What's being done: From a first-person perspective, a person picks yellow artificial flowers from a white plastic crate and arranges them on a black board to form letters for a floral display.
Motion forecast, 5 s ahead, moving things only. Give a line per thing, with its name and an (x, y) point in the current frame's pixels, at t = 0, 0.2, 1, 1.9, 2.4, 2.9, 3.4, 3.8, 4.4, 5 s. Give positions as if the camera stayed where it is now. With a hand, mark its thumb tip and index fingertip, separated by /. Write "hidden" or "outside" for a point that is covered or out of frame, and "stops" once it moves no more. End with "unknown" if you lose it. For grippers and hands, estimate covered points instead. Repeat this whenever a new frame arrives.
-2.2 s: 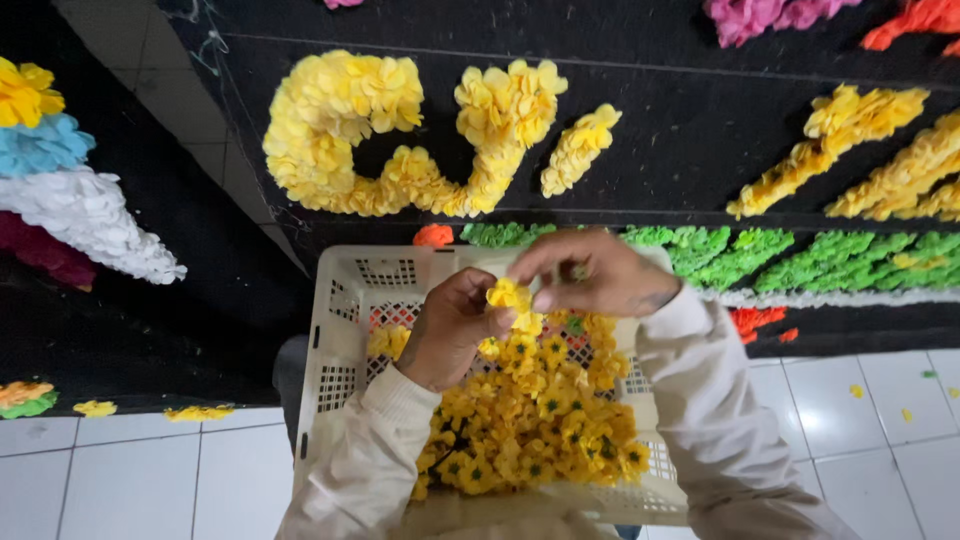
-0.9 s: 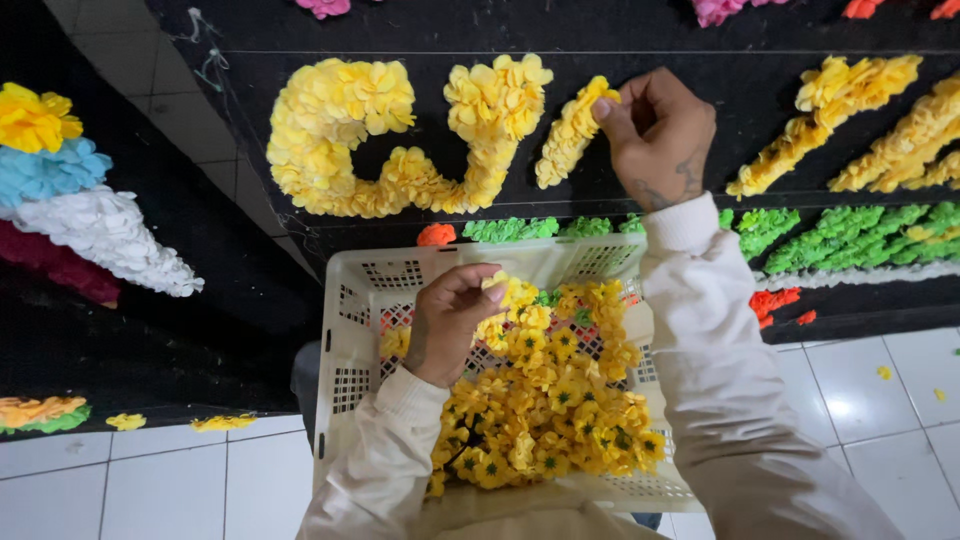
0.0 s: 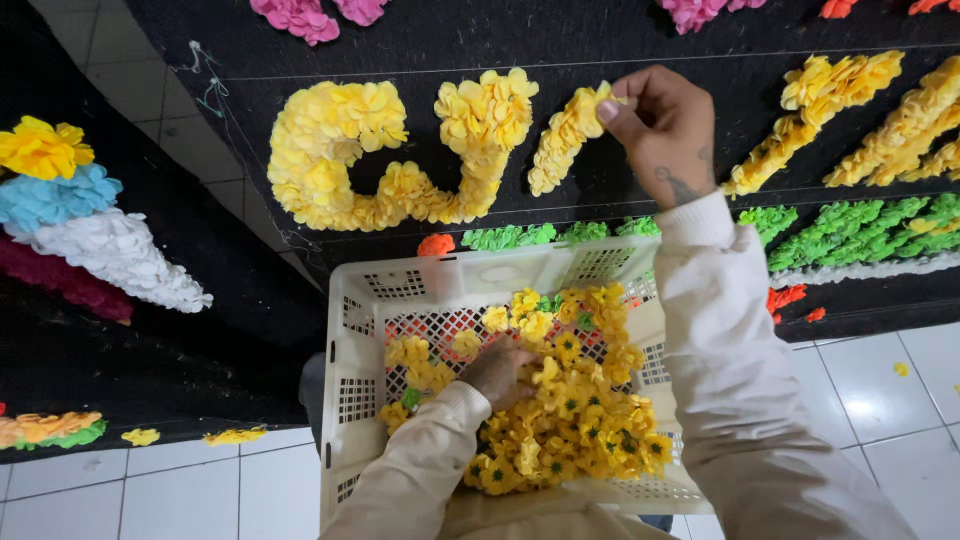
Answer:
small bunch of yellow flowers: hidden (534, 333) (480, 312) (496, 310) (514, 301) (497, 285) (506, 295) (493, 331) (510, 303) hidden
yellow artificial flower: hidden hidden (560, 237) (608, 97) (612, 71) hidden hidden hidden hidden hidden
yellow artificial flower: hidden hidden hidden hidden hidden (547, 252) (567, 183) (541, 197) hidden hidden
yellow artificial flower: hidden hidden hidden hidden hidden hidden hidden (510, 299) (558, 206) hidden
left hand: (538, 396)/(542, 363) (539, 359)/(535, 351) (489, 319)/(487, 306) (506, 315)/(491, 308) (524, 307)/(517, 313) (525, 301)/(516, 274) (519, 297)/(512, 285) (493, 290)/(494, 300) (513, 308)/(504, 282) (507, 306)/(484, 281)
right hand: (598, 101)/(609, 102) (590, 94)/(630, 103) (557, 264)/(549, 230) (613, 105)/(618, 91) (616, 71)/(645, 97) (549, 236)/(548, 215) (566, 170)/(567, 160) (515, 325)/(504, 285) (562, 200)/(562, 194) (514, 311)/(508, 289)

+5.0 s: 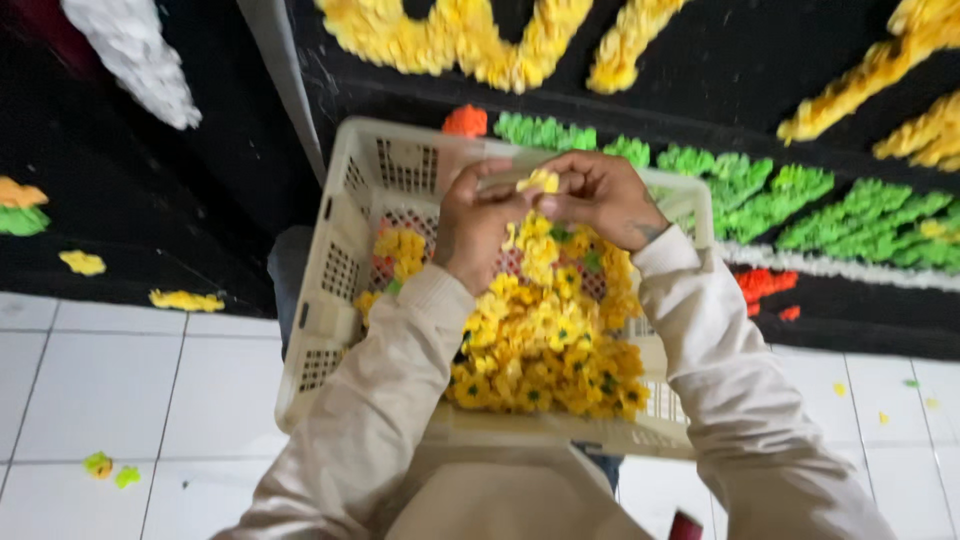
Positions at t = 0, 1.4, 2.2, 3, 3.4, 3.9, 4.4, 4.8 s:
yellow artificial flower: hidden (550, 193) (617, 87) (619, 88) (619, 88) hidden hidden hidden
small bunch of yellow flowers: hidden (799, 121) (799, 121) (758, 87) (548, 211) (557, 181) (539, 165) (549, 163)
left hand: (536, 193)/(515, 165) (529, 157)/(517, 156) (537, 182)/(548, 194) (569, 198)/(558, 191) (536, 191)/(533, 188) (553, 166)/(544, 162) (538, 174)/(529, 178) (550, 177)/(548, 188)
right hand: (539, 204)/(538, 182) (558, 190)/(552, 181) (623, 82)/(642, 82) (716, 131)/(702, 121) (569, 219)/(570, 187) (602, 125)/(617, 116) (613, 123)/(612, 116) (593, 99)/(628, 101)

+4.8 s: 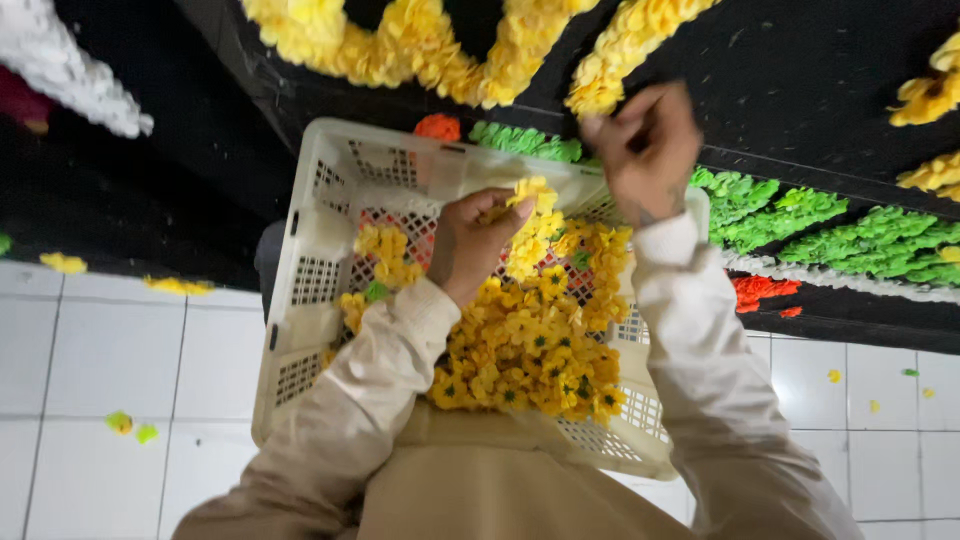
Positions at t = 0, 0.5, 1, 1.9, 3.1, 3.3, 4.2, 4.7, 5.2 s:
small bunch of yellow flowers: (528, 193) (519, 211) (524, 216) (509, 240) (530, 188) hidden hidden hidden hidden
yellow artificial flower: hidden (611, 148) (603, 127) (595, 111) (595, 111) hidden hidden hidden hidden
yellow artificial flower: hidden hidden hidden (555, 230) (761, 53) (742, 102) (666, 13) hidden hidden
small bunch of yellow flowers: hidden hidden hidden outside outside outside (520, 218) (503, 205) (514, 202)
yellow artificial flower: hidden hidden hidden hidden hidden hidden hidden (674, 78) outside
left hand: (531, 203)/(531, 208) (532, 211)/(527, 205) (536, 214)/(529, 210) (499, 196)/(511, 231) (562, 176)/(560, 176) (714, 18)/outside (526, 219)/(517, 205) (508, 201)/(497, 183) (519, 205)/(510, 193)
right hand: (586, 114)/(624, 121) (619, 145)/(617, 140) (607, 121)/(612, 116) (552, 222)/(566, 214) (759, 53)/(781, 47) (741, 100)/(756, 102) (661, 16)/(683, 34) (673, 67)/(686, 57) (678, 3)/(728, 17)

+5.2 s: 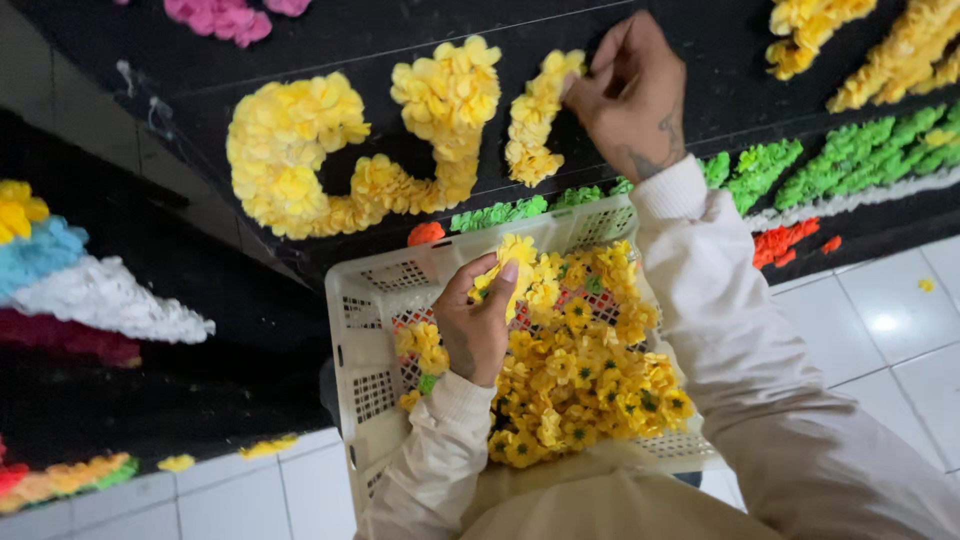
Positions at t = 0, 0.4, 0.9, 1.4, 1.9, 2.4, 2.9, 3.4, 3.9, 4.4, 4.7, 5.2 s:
small bunch of yellow flowers: (507, 264) (504, 277) (501, 279) (497, 285) (498, 286) (499, 285) hidden hidden hidden hidden hidden hidden
yellow artificial flower: hidden (580, 129) (580, 56) (579, 56) hidden hidden hidden hidden hidden hidden hidden hidden
yellow artificial flower: hidden hidden hidden (615, 80) (588, 44) (580, 42) hidden hidden hidden hidden hidden hidden
yellow artificial flower: hidden hidden hidden hidden hidden (536, 271) (617, 267) (625, 260) (674, 182) (650, 168) (645, 155) (647, 143)
small bunch of yellow flowers: hidden hidden hidden hidden hidden hidden hidden hidden (533, 439) (523, 448) (539, 392) (556, 267)
left hand: (510, 266)/(501, 258) (507, 274)/(502, 255) (511, 270)/(504, 258) (508, 274)/(508, 259) (520, 272)/(514, 262) (527, 273)/(504, 264) (562, 303)/(548, 293) (588, 425)/(569, 430) (552, 457)/(559, 451) (540, 469)/(541, 469) (560, 404)/(568, 386) (577, 260)/(572, 253)
right hand: (562, 71)/(603, 67) (578, 127)/(580, 112) (561, 67)/(616, 60) (626, 67)/(625, 64) (586, 45)/(596, 41) (541, 285)/(541, 260) (621, 256)/(616, 250) (614, 266)/(621, 252) (662, 174)/(662, 172) (642, 161)/(642, 164) (644, 148)/(669, 153) (598, 276)/(600, 264)

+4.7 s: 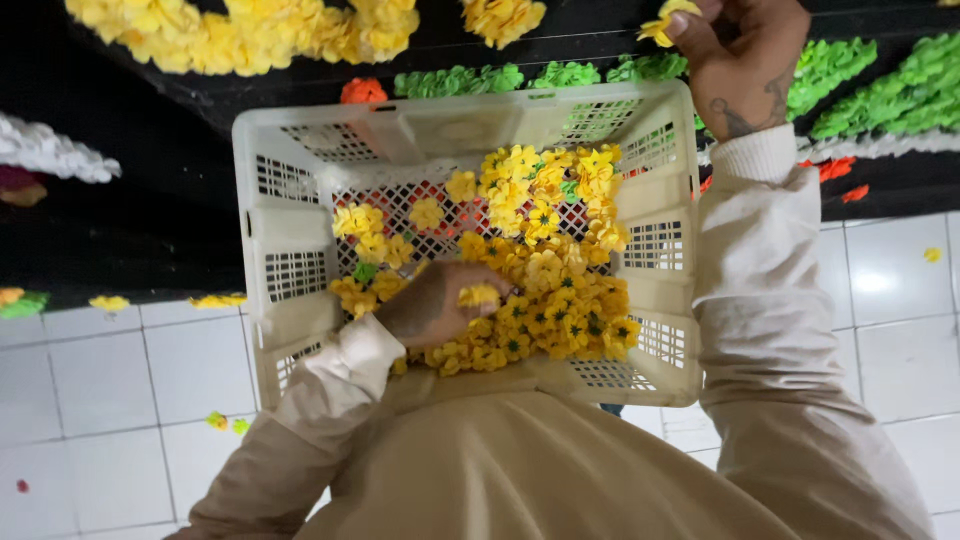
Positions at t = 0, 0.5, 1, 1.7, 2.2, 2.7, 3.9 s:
yellow artificial flower: (667, 21) outside outside outside outside hidden hidden
small bunch of yellow flowers: (478, 295) (521, 158) (498, 182) (510, 202) (481, 192) (503, 193) (515, 191)
yellow artificial flower: hidden (565, 185) (703, 5) outside outside hidden hidden
yellow artificial flower: hidden hidden hidden (559, 171) (638, 115) outside outside
left hand: (497, 311)/(510, 294) (546, 153)/(544, 143) (520, 182)/(522, 174) (537, 205)/(516, 195) (518, 196)/(512, 184) (509, 182)/(513, 200) (518, 194)/(512, 196)
right hand: (670, 11)/(700, 24) (565, 178)/(570, 163) outside (577, 182)/(573, 171) (642, 123)/(637, 92) outside (586, 146)/(592, 112)

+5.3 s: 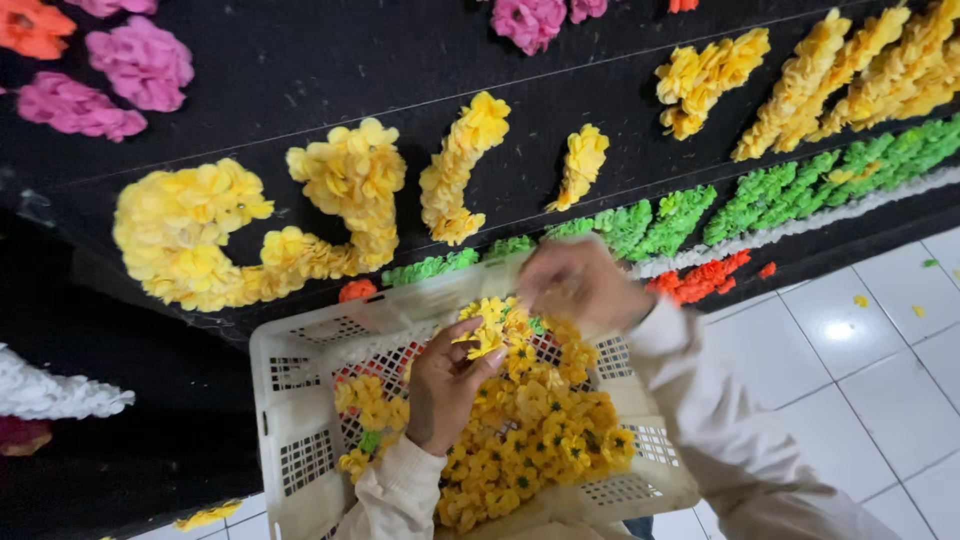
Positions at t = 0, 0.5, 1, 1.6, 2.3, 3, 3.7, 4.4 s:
yellow artificial flower: hidden (618, 142) (567, 125) (580, 124) (580, 124) hidden hidden hidden
small bunch of yellow flowers: (684, 117) (684, 117) (684, 117) (670, 130) (485, 338) (471, 348) (472, 336) (483, 352)
yellow artificial flower: hidden hidden hidden hidden hidden (593, 129) (584, 112) hidden
yellow artificial flower: hidden hidden hidden hidden hidden hidden (544, 261) (563, 113)
left hand: (501, 353)/(482, 319) (501, 428)/(493, 413) (503, 426)/(495, 416) (508, 354)/(511, 341) (479, 344)/(472, 336) (483, 348)/(481, 332) (470, 340)/(476, 315) (487, 352)/(492, 332)
right hand: (521, 303)/(515, 290) (628, 123)/(637, 120) (579, 114)/(585, 120) (654, 143)/(679, 139) (514, 342)/(496, 321) (591, 124)/(590, 118) (553, 254)/(538, 237) (562, 114)/(593, 110)

